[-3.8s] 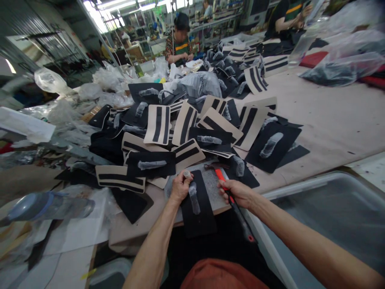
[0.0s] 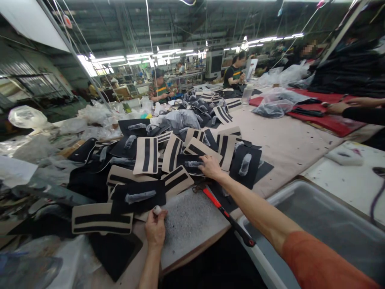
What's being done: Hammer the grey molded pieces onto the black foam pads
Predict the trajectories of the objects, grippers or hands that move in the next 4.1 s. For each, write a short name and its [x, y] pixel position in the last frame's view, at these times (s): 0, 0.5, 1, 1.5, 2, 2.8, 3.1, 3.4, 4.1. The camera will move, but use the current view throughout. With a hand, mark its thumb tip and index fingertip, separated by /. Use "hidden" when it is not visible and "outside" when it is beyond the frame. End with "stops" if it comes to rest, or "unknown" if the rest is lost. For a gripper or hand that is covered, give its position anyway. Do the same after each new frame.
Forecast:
red-handled claw hammer: [220, 208] [220, 208] [220, 208] [214, 200] [221, 204] [213, 194] [202, 196] [204, 192] [220, 208]
small white-wrapped punch tool: [157, 211] [156, 212] [175, 197] [178, 197] [178, 196] [183, 200] [182, 201] [183, 200] [179, 197]
black pad with grey handle: [192, 165] [187, 197] [190, 232] [193, 227] [194, 227] [194, 230] stops
left hand: [164, 210]/[161, 210] [162, 210]/[159, 209] [180, 197]/[178, 194] [182, 198]/[182, 195] [182, 195]/[181, 194] [187, 203]/[188, 199] [186, 203]/[187, 200] [186, 203]/[187, 199] [186, 199]/[182, 197]
right hand: [199, 167]/[200, 162] [189, 185]/[193, 194] [187, 217]/[189, 222] [216, 207]/[220, 206] [220, 210]/[224, 209] [211, 198]/[216, 205] [206, 198]/[210, 202] [206, 194]/[210, 200] [196, 235]/[189, 231]

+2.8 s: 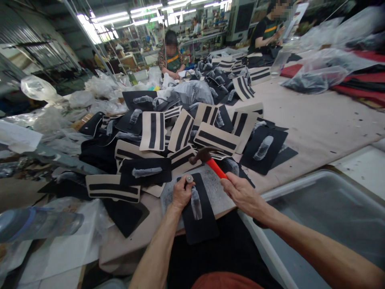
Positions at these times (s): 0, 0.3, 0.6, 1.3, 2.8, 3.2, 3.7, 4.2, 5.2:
red-handled claw hammer: [224, 177] [211, 178] [213, 174] [228, 191] [228, 191] [228, 191] [227, 187] [220, 174] [219, 181]
small white-wrapped punch tool: [189, 179] [188, 180] [188, 179] [185, 176] [180, 175] [178, 178] [182, 177] [185, 180] [185, 181]
black pad with grey handle: [198, 209] [199, 209] [198, 208] [197, 210] [197, 208] [197, 207] [198, 207] [198, 209] [197, 194]
left hand: [193, 182]/[193, 178] [192, 182]/[193, 179] [192, 182]/[193, 178] [191, 178]/[187, 176] [187, 178]/[185, 175] [183, 177]/[181, 176] [187, 178]/[186, 176] [189, 184]/[190, 180] [189, 183]/[189, 180]
right hand: [219, 180]/[225, 188] [214, 180]/[219, 184] [214, 176]/[218, 182] [200, 213]/[193, 209] [192, 197]/[193, 190] [201, 195]/[206, 183] [226, 189]/[229, 191] [217, 180]/[220, 189] [216, 189]/[215, 184]

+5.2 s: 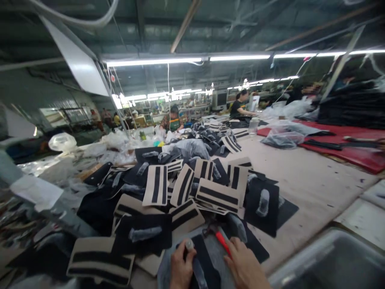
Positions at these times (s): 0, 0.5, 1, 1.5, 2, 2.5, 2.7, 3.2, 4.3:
red-handled claw hammer: [226, 246] [234, 257] [234, 257] [234, 257] [234, 257] [234, 257] [234, 262] [239, 259] [223, 247]
small white-wrapped punch tool: [189, 245] [181, 244] [172, 243] [174, 239] [173, 240] [187, 236] [183, 235] [188, 235] [192, 244]
black pad with grey handle: [218, 196] [218, 196] [212, 195] [218, 194] [214, 188] [209, 288] [209, 288] outside outside
right hand: [225, 257]/[223, 251] [206, 197]/[207, 199] [212, 180]/[211, 177] [213, 216]/[215, 210] [226, 201]/[226, 207] outside [235, 277]/[241, 279] [237, 261]/[241, 262] [225, 251]/[232, 257]

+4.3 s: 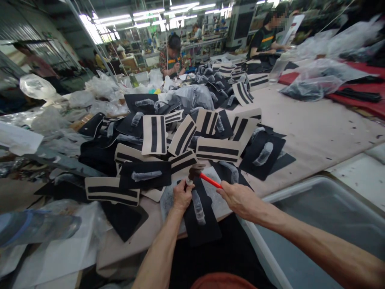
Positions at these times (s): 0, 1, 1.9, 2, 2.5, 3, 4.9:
red-handled claw hammer: [218, 186] [228, 190] [230, 195] [230, 195] [229, 191] [242, 157] [223, 184]
small white-wrapped punch tool: [188, 183] [151, 164] [183, 181] [183, 180] [187, 185] [187, 184] hidden
black pad with grey handle: [200, 210] [184, 194] [200, 213] [200, 213] [201, 214] [201, 213] hidden
left hand: [192, 184]/[192, 180] [167, 166]/[158, 164] [188, 183]/[187, 180] [188, 183]/[187, 180] [190, 188]/[192, 184] [190, 188]/[192, 184] unknown
right hand: [217, 188]/[223, 192] [195, 194]/[194, 191] [226, 193]/[230, 194] [227, 193]/[231, 195] [223, 190]/[227, 198] [223, 178]/[224, 183] [230, 163]/[231, 164]

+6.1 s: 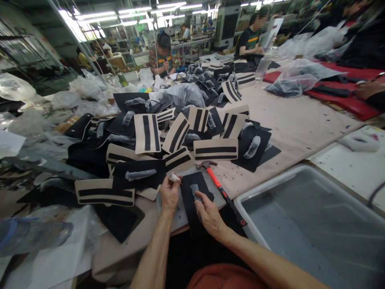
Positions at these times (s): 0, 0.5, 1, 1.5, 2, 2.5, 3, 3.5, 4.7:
red-handled claw hammer: [221, 189] [219, 183] [225, 187] [220, 180] [220, 181] [224, 186] [229, 168] [234, 180] [233, 181]
small white-wrapped punch tool: [173, 177] [186, 174] [190, 176] [191, 177] [192, 179] [190, 177] [190, 176] [153, 162] [183, 177]
black pad with grey handle: [197, 202] [201, 205] [203, 204] [202, 205] [202, 207] [202, 205] [203, 205] [194, 194] [198, 206]
left hand: [179, 179]/[176, 175] [190, 175]/[188, 173] [193, 178]/[194, 175] [194, 181]/[195, 179] [194, 182]/[196, 179] [196, 180]/[193, 176] [198, 179]/[192, 176] [165, 163]/[160, 162] [187, 178]/[186, 175]
right hand: [197, 201]/[194, 194] [219, 185]/[221, 179] [223, 188]/[225, 188] [220, 182]/[225, 185] [221, 185]/[226, 189] [220, 183]/[222, 192] [221, 185]/[215, 172] [199, 190]/[197, 188] [233, 183]/[235, 182]

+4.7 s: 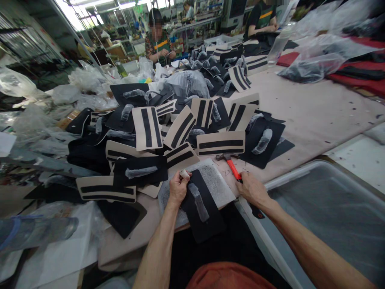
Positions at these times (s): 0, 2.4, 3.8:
red-handled claw hammer: [239, 179] [239, 171] [239, 171]
small white-wrapped punch tool: [184, 174] hidden [168, 176]
black pad with grey handle: [221, 144] [221, 144] [193, 198]
left hand: [189, 176]/[188, 173] [191, 140]/[185, 134] [174, 176]/[170, 175]

